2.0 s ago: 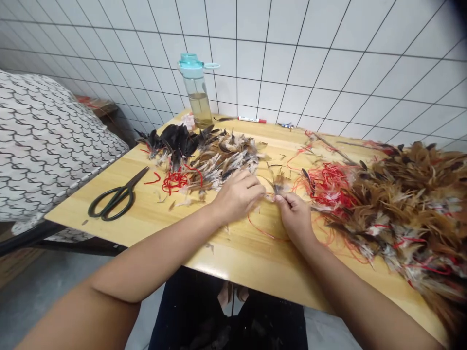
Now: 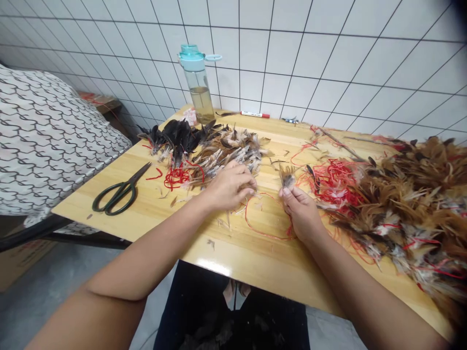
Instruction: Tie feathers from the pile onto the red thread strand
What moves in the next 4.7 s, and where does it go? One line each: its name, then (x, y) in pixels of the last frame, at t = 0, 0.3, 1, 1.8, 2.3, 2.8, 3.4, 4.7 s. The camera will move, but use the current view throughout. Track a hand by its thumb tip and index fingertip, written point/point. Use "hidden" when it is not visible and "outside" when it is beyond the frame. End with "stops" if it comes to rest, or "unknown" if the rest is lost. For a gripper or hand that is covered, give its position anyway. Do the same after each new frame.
small brown feather bunch on red thread: hidden hidden (273, 187) (275, 190) (285, 182) (284, 183) (280, 182) (277, 185)
left hand: (252, 189)/(254, 189) (257, 192)/(257, 195) (268, 197)/(266, 199) (270, 198)/(266, 199) (250, 183)/(254, 181) (270, 191)/(267, 192) (257, 176)/(260, 172) (268, 196)/(263, 196)

